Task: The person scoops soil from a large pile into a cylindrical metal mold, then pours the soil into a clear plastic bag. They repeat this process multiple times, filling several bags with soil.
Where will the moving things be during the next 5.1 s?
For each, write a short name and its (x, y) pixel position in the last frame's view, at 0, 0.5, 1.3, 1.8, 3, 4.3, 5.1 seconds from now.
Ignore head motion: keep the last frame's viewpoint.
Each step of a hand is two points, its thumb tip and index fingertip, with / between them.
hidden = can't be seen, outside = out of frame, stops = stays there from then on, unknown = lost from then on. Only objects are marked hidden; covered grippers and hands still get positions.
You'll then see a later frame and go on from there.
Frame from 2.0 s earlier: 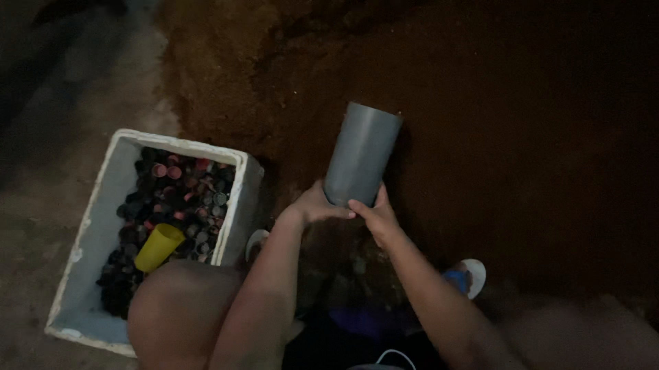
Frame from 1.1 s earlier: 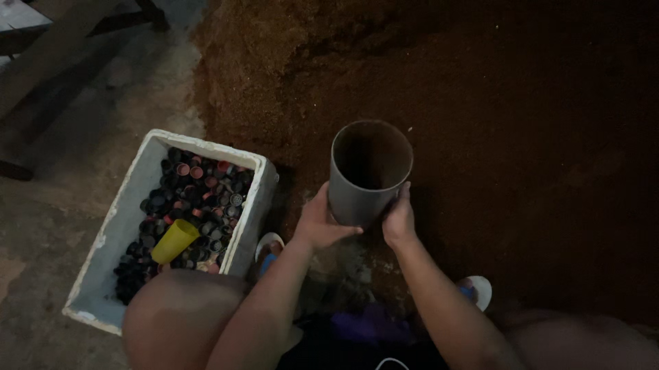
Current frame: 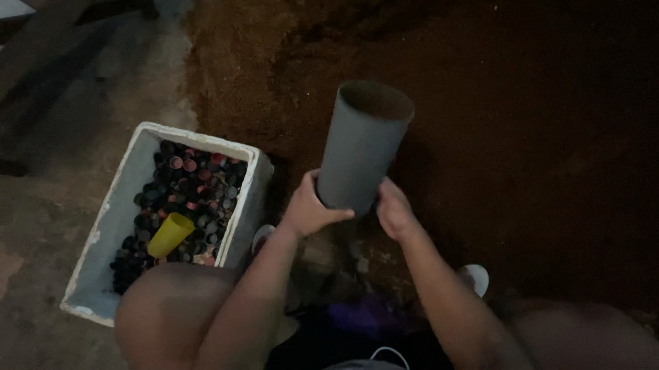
gray cylindrical tube: (364, 147) (354, 218) (382, 208) (390, 189) (390, 151) (368, 145) (353, 200)
clear plastic bag: hidden (319, 267) (340, 252) (346, 245) hidden hidden (322, 251)
left hand: (356, 215)/(319, 173) (348, 240)/(318, 239) (371, 229)/(347, 232) (374, 207)/(353, 198) (373, 217)/(347, 159) (349, 203)/(325, 170) (347, 218)/(316, 231)
right hand: (379, 177)/(371, 167) (329, 231)/(329, 250) (356, 219)/(360, 236) (364, 210)/(372, 219) (417, 168)/(413, 154) (363, 190)/(372, 182) (339, 219)/(339, 240)

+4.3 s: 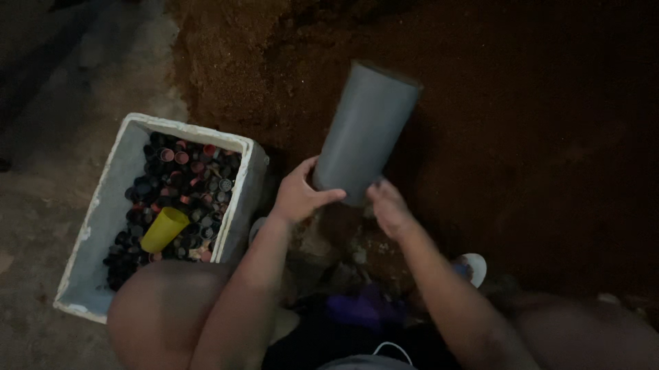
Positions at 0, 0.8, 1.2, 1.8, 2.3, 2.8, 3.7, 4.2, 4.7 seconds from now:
gray cylindrical tube: (366, 134) (351, 190) (360, 178) (373, 153) (373, 143) (368, 146) (347, 156) (330, 170) (341, 146)
clear plastic bag: hidden (320, 242) (330, 227) (339, 219) hidden hidden hidden hidden hidden
left hand: (348, 194)/(322, 160) (345, 208)/(314, 222) (359, 191)/(335, 208) (366, 183)/(341, 173) (361, 207)/(334, 159) (358, 213)/(337, 162) (344, 219)/(321, 169) (335, 225)/(304, 183) (340, 207)/(304, 174)
right hand: (361, 179)/(370, 171) (337, 209)/(337, 230) (344, 202)/(344, 216) (350, 185)/(366, 181) (402, 157)/(389, 156) (390, 156)/(388, 144) (390, 154)/(370, 157) (358, 176)/(354, 174) (332, 211)/(355, 171)

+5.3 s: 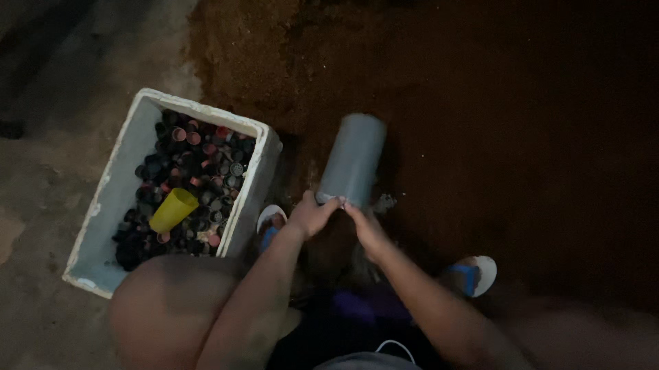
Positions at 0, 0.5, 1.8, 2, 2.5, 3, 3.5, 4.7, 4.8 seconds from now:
gray cylindrical tube: (351, 161) (351, 163) (379, 129) (374, 128) (356, 156) (378, 158) (367, 140) (332, 147) (333, 147)
clear plastic bag: (328, 245) (329, 243) hidden hidden hidden hidden hidden (327, 234) (328, 231)
left hand: (346, 199)/(315, 194) (352, 189)/(326, 189) (372, 198)/(339, 149) (368, 202)/(333, 146) (353, 215)/(327, 164) (361, 221)/(329, 168) (354, 210)/(329, 157) (340, 174)/(314, 179) (336, 181)/(313, 180)
right hand: (334, 196)/(353, 197) (341, 193)/(340, 199) (392, 154)/(391, 146) (410, 151)/(401, 152) (396, 153)/(384, 155) (399, 156)/(384, 163) (413, 151)/(385, 147) (323, 168)/(351, 185) (326, 168)/(352, 184)

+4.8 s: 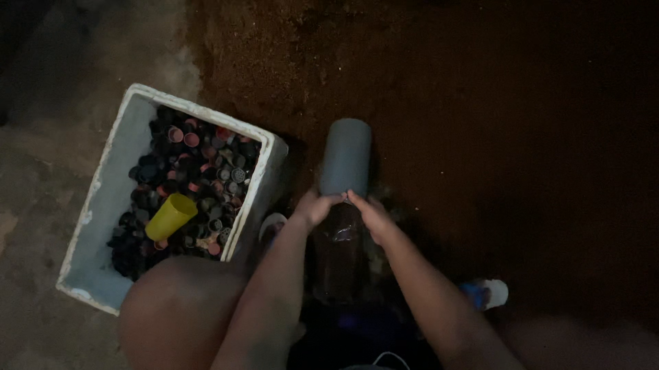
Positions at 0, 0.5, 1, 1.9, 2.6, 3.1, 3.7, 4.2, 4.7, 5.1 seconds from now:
gray cylindrical tube: (346, 157) (349, 155) (360, 146) (382, 141) (378, 156) (377, 155) (474, 164) (394, 236) (410, 211) (419, 201)
clear plastic bag: (337, 250) (340, 250) (342, 248) hidden hidden hidden (360, 187) (358, 194) stops
left hand: (348, 198)/(322, 189) (350, 191)/(321, 185) (361, 187)/(335, 176) (375, 232)/(328, 160) (365, 236)/(336, 171) (369, 234)/(344, 169) (360, 223)/(313, 178) (374, 246)/(364, 250) (386, 236)/(377, 211) (402, 233)/(390, 210)
right hand: (338, 186)/(364, 196) (348, 185)/(355, 190) (356, 181)/(369, 180) (412, 173)/(398, 155) (432, 168)/(409, 152) (350, 214)/(422, 148) (453, 177)/(498, 168) (384, 240)/(403, 250) (399, 202)/(418, 219) (397, 197)/(421, 208)

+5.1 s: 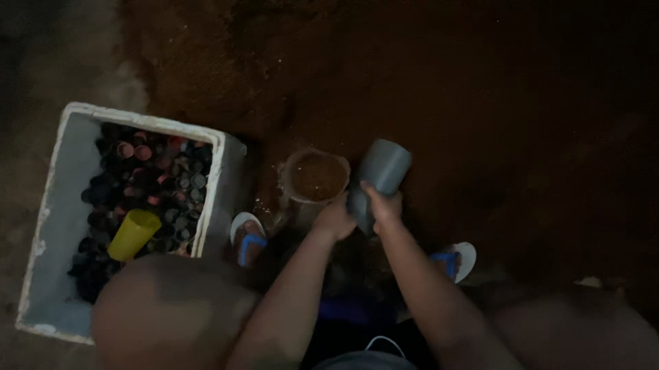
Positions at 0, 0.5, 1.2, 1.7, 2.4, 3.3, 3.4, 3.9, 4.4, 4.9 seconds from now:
gray cylindrical tube: (378, 180) (391, 174) (386, 167) (402, 151) (395, 137) (369, 166) (370, 169) (373, 166) (370, 183) (373, 181)
clear plastic bag: (315, 179) (332, 177) (324, 168) (317, 171) (317, 168) (320, 171) stops
left hand: (367, 212)/(354, 194) (324, 175)/(323, 165) (301, 179)/(307, 144) (284, 182)/(307, 145) (299, 174)/(311, 150) (338, 164)/(340, 166) (334, 164)/(341, 152) (309, 170)/(290, 148) (296, 170)/(289, 191) (289, 175)/(281, 191)
right hand: (355, 178)/(382, 187) (367, 180)/(421, 163) (415, 201)/(402, 120) (426, 185)/(379, 120) (425, 171)/(357, 131) (365, 196)/(394, 138) (360, 198)/(386, 140) (369, 190)/(382, 133) (352, 210)/(384, 153) (344, 173)/(344, 196)

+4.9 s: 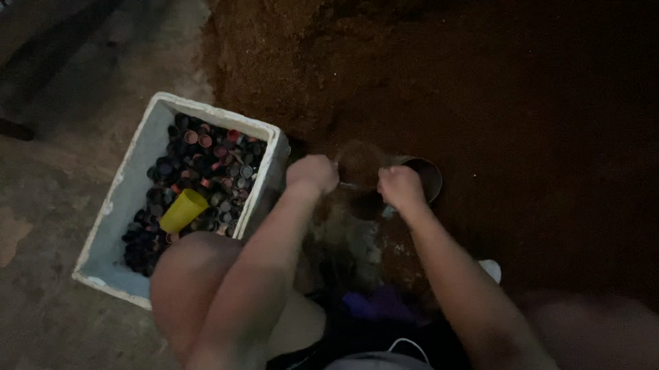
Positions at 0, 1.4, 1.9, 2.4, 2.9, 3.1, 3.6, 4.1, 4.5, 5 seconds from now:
clear plastic bag: (360, 175) (352, 174) (351, 172) (349, 179) (354, 185) (350, 183) (353, 177) (340, 174) (332, 175) (348, 174)
left hand: (336, 166)/(325, 181) (322, 161)/(314, 179) (340, 167)/(330, 163) (331, 158)/(328, 162) (341, 194)/(345, 183) (346, 186)/(343, 184) (337, 173)/(334, 182) (335, 171)/(333, 176) (339, 191)/(316, 154) (340, 150)/(342, 153)
right hand: (383, 172)/(381, 193) (382, 173)/(383, 193) (360, 184)/(361, 202) (364, 185)/(372, 212) (353, 164)/(352, 164) (355, 174)/(354, 179) (349, 188)/(351, 151) (341, 170)/(341, 174) (347, 165)/(348, 177) (352, 150)/(352, 141)

